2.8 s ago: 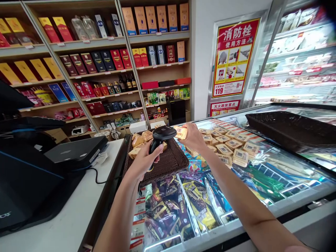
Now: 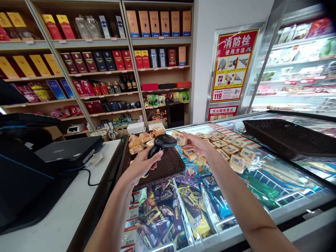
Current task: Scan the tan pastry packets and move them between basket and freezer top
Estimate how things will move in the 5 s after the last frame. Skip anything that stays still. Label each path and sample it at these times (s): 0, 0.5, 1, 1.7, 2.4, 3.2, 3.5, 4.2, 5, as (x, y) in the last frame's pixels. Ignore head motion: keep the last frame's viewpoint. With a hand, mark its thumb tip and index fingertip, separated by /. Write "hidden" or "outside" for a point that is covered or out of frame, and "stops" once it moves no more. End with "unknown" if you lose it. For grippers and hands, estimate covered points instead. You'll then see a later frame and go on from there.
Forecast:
black handheld barcode scanner: (163, 143) (158, 140) (151, 138) (132, 139) (162, 143) (158, 138) (158, 139) (141, 137) (148, 139)
tan pastry packet: (180, 138) (214, 133) (212, 136) hidden hidden hidden hidden hidden hidden
tan pastry packet: hidden hidden hidden (138, 168) (180, 136) (216, 128) (219, 130) (212, 137) (212, 137)
left hand: (166, 152)/(160, 158) (162, 149)/(155, 156) (153, 146)/(148, 154) (138, 145)/(135, 151) (164, 152)/(159, 158) (160, 147)/(155, 155) (162, 147)/(155, 155) (147, 144)/(142, 150) (152, 146)/(148, 153)
right hand: (182, 132)/(179, 138) (214, 131)/(215, 134) (212, 136)/(212, 134) (143, 176)/(137, 164) (182, 142)/(181, 129) (211, 131)/(220, 126) (218, 135)/(226, 133) (183, 138)/(185, 134) (166, 144)/(167, 136)

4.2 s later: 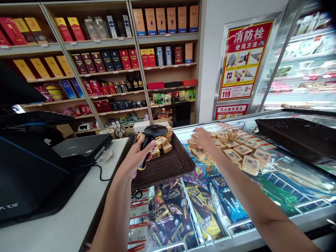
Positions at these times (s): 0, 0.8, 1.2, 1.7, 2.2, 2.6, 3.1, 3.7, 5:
black handheld barcode scanner: (153, 134) (160, 136) (176, 142) (174, 140) (173, 139) (147, 133) (145, 133) (165, 135) (174, 137)
tan pastry packet: hidden (175, 140) (197, 144) (217, 133) (225, 138) (231, 141) (231, 141) (231, 141) hidden
tan pastry packet: (168, 131) (168, 131) (168, 131) (168, 131) (168, 131) (168, 131) (166, 131) (189, 132) (242, 144)
left hand: (159, 141)/(153, 147) (165, 143)/(160, 150) (178, 150)/(171, 158) (176, 149)/(170, 157) (175, 148)/(168, 155) (153, 139)/(148, 146) (150, 139)/(146, 147) (170, 145)/(165, 149) (176, 146)/(170, 153)
right hand: (193, 136)/(193, 132) (175, 142)/(176, 134) (203, 152)/(192, 138) (211, 141)/(213, 129) unknown

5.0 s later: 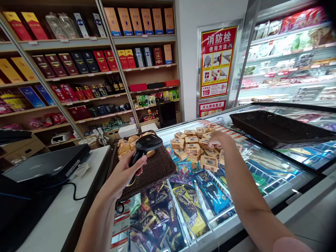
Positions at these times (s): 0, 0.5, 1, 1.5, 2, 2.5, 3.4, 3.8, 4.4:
black handheld barcode scanner: (146, 146) (140, 144) (136, 145) (122, 144) (127, 144) (145, 146) (140, 143) (122, 143) (114, 145)
tan pastry packet: (215, 143) (211, 142) (202, 141) (202, 141) (202, 141) (202, 141) hidden hidden hidden
tan pastry packet: (150, 153) (150, 153) (150, 153) (147, 152) (157, 142) (170, 137) (211, 137) hidden hidden
left hand: (148, 156)/(145, 162) (143, 156)/(139, 162) (139, 155)/(136, 161) (127, 152)/(125, 158) (132, 152)/(131, 157) (149, 156)/(145, 163) (143, 151)/(140, 160) (125, 152)/(124, 160) (117, 153)/(117, 161)
right hand: (211, 148)/(212, 146) (207, 143)/(211, 143) (201, 137)/(207, 133) (147, 158)/(150, 148) (158, 149)/(159, 138) (172, 144)/(172, 134) (214, 145)/(206, 139) (185, 143)/(181, 140) (140, 169)/(137, 159)

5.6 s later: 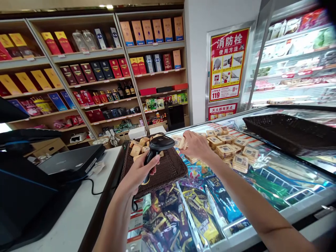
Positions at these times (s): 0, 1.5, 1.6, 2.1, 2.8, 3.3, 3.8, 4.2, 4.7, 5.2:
black handheld barcode scanner: (159, 146) (139, 143) (138, 142) (140, 144) (168, 144) (181, 147) (168, 143) (126, 147) (134, 145) (171, 143)
tan pastry packet: (179, 141) (220, 154) (220, 154) (220, 154) hidden hidden hidden hidden hidden hidden
tan pastry packet: (149, 154) (149, 154) (149, 154) (151, 155) (191, 141) (209, 130) hidden hidden hidden hidden
tan pastry packet: hidden (159, 138) (159, 138) (159, 138) (159, 138) (159, 138) (159, 138) (157, 139) (157, 139) (183, 138)
left hand: (163, 155)/(158, 161) (143, 150)/(140, 157) (142, 150)/(139, 158) (144, 151)/(142, 157) (172, 155)/(168, 161) (187, 161)/(181, 162) (174, 158)/(170, 158) (132, 152)/(129, 159) (139, 150)/(137, 157) (176, 153)/(171, 156)
right hand: (181, 148)/(183, 139) (181, 145)/(183, 141) (166, 155)/(166, 148) (161, 155)/(161, 148) (190, 143)/(188, 139) (206, 137)/(205, 132) (222, 133)/(224, 127) (161, 145)/(164, 138) (159, 143)/(162, 134) (184, 145)/(184, 132)

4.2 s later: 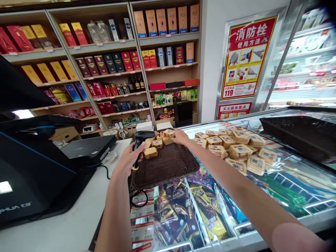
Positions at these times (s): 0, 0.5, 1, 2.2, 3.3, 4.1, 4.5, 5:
black handheld barcode scanner: (143, 138) (150, 136) (187, 137) (132, 151) (184, 146) (116, 160) (125, 155) (159, 147)
tan pastry packet: (169, 133) (169, 133) (198, 134) hidden hidden hidden hidden hidden
tan pastry packet: (151, 152) (151, 152) (151, 152) (154, 152) (217, 136) (211, 143) (211, 143) hidden
tan pastry packet: hidden hidden hidden hidden (166, 146) (152, 146) (152, 148) (223, 144)
left hand: (149, 142)/(144, 150) (156, 141)/(152, 148) (193, 147)/(186, 150) (138, 156)/(136, 163) (192, 157)/(184, 163) (123, 166)/(121, 173) (132, 162)/(130, 171) unknown
right hand: (172, 139)/(175, 132) (171, 137)/(174, 129) (197, 141)/(199, 128) (148, 148)/(151, 150) (207, 138)/(210, 133) (157, 151)/(155, 143) (158, 154)/(159, 142) (198, 145)/(198, 136)

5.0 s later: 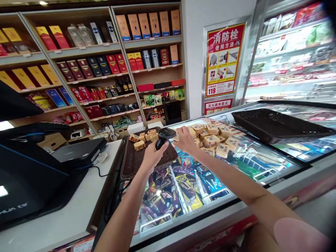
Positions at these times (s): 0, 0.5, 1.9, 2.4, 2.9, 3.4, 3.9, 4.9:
black handheld barcode scanner: (139, 143) (165, 135) (128, 149) (159, 146) (160, 143) (142, 141) (119, 153) (164, 144)
tan pastry packet: (177, 135) (205, 133) hidden hidden hidden hidden hidden hidden
tan pastry packet: hidden hidden (153, 141) (175, 141) (199, 122) (202, 124) (205, 125) (205, 125)
tan pastry packet: (139, 145) (139, 145) (139, 145) (139, 145) (139, 145) (139, 145) (140, 145) (181, 139)
right hand: (176, 140)/(176, 133) (199, 139)/(200, 131) (150, 148)/(149, 135) (177, 150)/(173, 134) (193, 127)/(201, 119) (182, 127)/(188, 117) (142, 154)/(136, 145) (178, 146)/(181, 136)

